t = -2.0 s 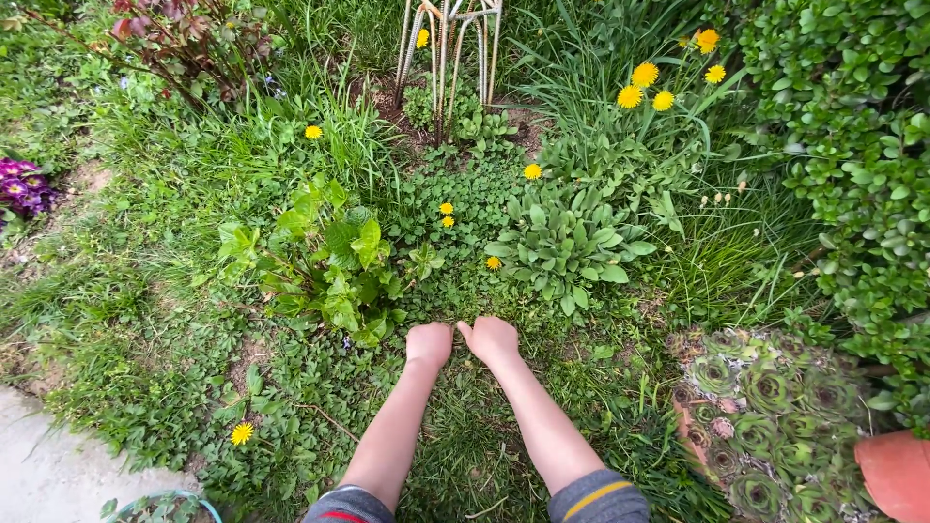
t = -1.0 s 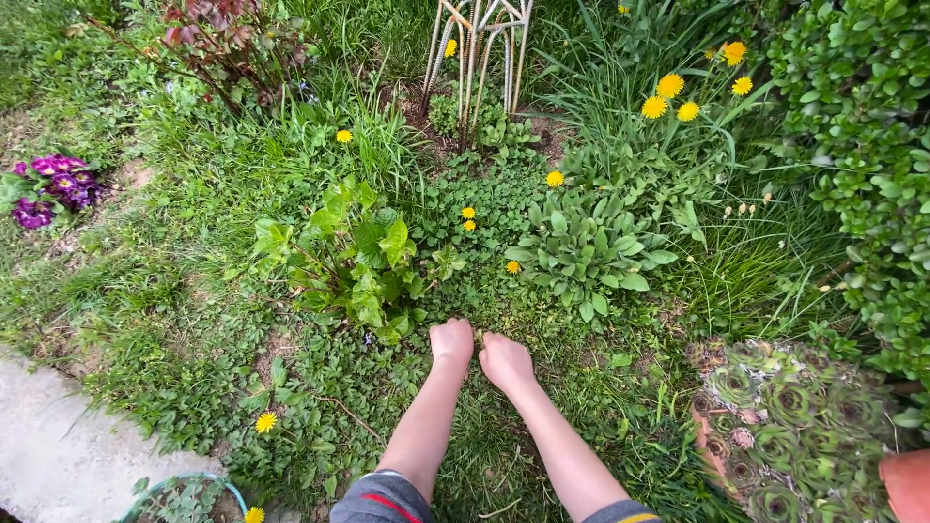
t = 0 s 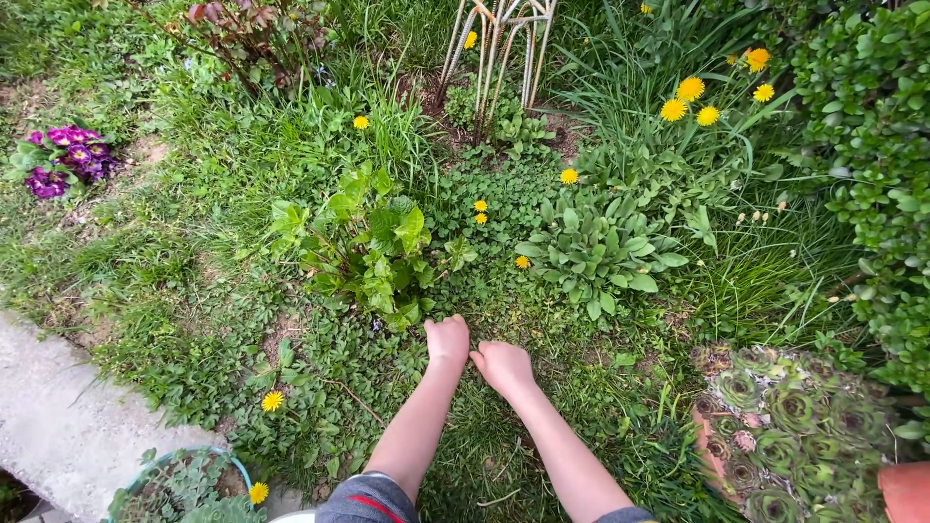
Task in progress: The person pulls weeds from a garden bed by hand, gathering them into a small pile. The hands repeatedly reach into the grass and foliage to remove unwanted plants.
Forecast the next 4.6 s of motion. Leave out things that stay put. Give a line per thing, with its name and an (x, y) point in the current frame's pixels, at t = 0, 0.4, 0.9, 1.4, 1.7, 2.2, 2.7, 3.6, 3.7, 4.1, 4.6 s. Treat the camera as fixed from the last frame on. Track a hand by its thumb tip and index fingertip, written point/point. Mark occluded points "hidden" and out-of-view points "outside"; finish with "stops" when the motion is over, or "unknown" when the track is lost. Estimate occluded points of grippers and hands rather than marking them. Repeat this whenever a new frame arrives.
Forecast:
left hand: (464, 329)/(454, 332) (473, 353)/(467, 359) (462, 328)/(464, 322) (475, 319)/(471, 322) (464, 316)/(464, 320) (467, 336)/(467, 346) (508, 325)/(487, 313) (490, 327)/(494, 324) (490, 319)/(494, 314) (529, 321)/(519, 315) (537, 341)/(531, 345)
right hand: (474, 356)/(483, 362) (465, 324)/(487, 331) (488, 327)/(496, 340) (481, 333)/(490, 350) (489, 321)/(512, 330) (493, 313)/(504, 329) (511, 338)/(520, 348) (512, 319)/(518, 331) (510, 327)/(514, 338) (534, 339)/(539, 341) (528, 306)/(551, 327)

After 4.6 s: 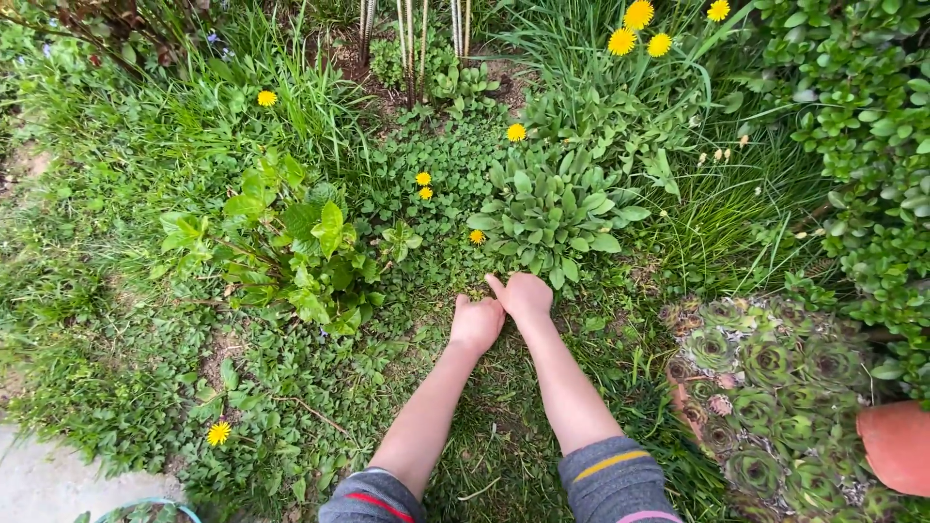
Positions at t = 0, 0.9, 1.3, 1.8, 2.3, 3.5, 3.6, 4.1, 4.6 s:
left hand: (500, 312)/(495, 317) (485, 290)/(460, 284) (470, 295)/(469, 301) (456, 284)/(433, 277) (454, 289)/(448, 296) (434, 282)/(424, 287) (423, 289)/(421, 296) (415, 317)/(407, 296) (401, 306)/(391, 310)
right hand: (485, 280)/(512, 297) (475, 342)/(478, 348) (492, 285)/(501, 292) (474, 282)/(482, 294) (470, 297)/(472, 292) (446, 305)/(439, 287) (437, 307)/(440, 281) (419, 305)/(421, 291) (425, 333)/(430, 346)

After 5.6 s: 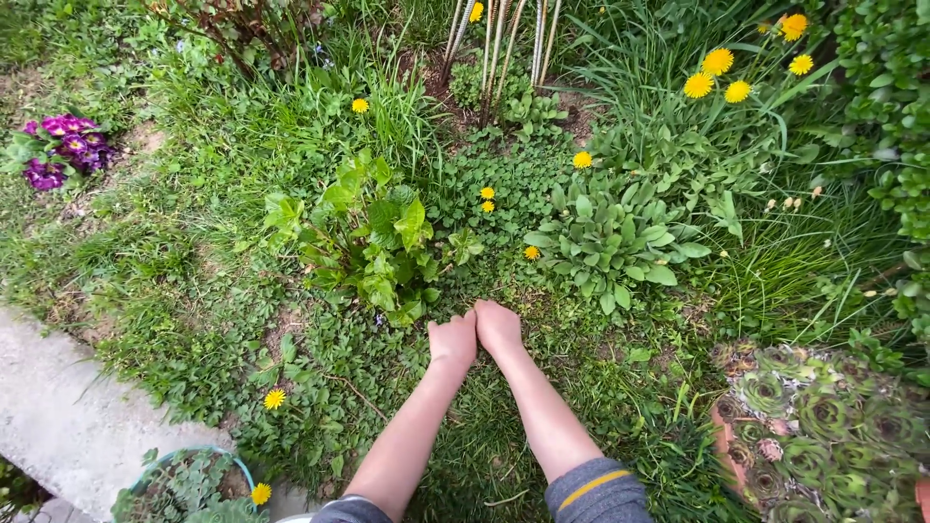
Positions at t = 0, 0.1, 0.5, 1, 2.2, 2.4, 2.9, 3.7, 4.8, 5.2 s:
clump of green weeds and grass: (475, 323) (478, 321) (502, 357) (538, 401) outside outside outside outside outside outside
left hand: (468, 333)/(470, 319) (473, 336)/(468, 307) (483, 347)/(482, 349) (529, 408)/(527, 395) outside outside outside outside (482, 399)/(483, 403) (468, 397)/(474, 413)
right hand: (472, 316)/(477, 322) (479, 322)/(485, 329) (511, 374)/(514, 362) (542, 420)/(553, 401) outside outside outside outside (482, 449)/(483, 457) (473, 438)/(477, 422)

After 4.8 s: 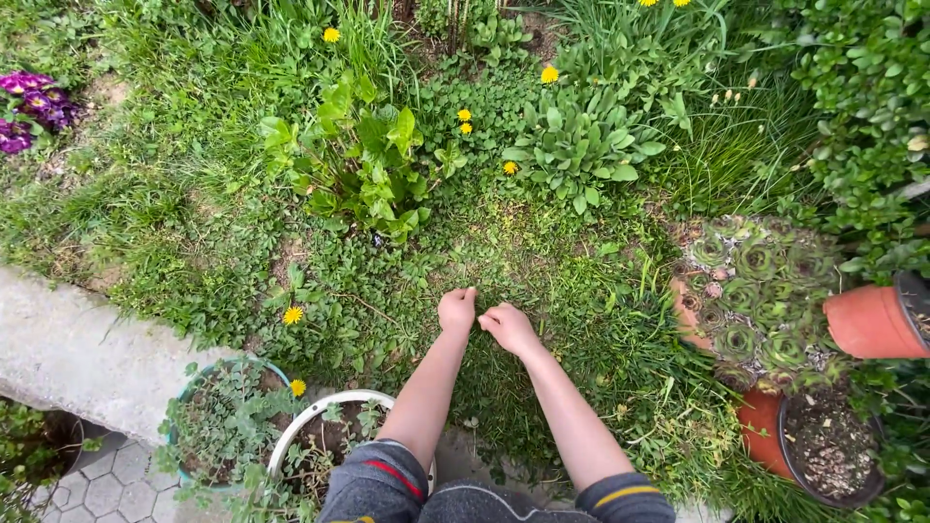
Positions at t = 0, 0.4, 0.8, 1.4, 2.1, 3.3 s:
left hand: (475, 289)/(476, 294) (464, 283)/(470, 296) (477, 318)/(465, 320) (485, 327)/(482, 330) (470, 335)/(465, 336) (477, 337)/(463, 342)
right hand: (481, 319)/(482, 327) (471, 316)/(473, 304) (481, 313)/(484, 318) (484, 328)/(483, 327) (481, 346)/(481, 353) (488, 350)/(503, 367)

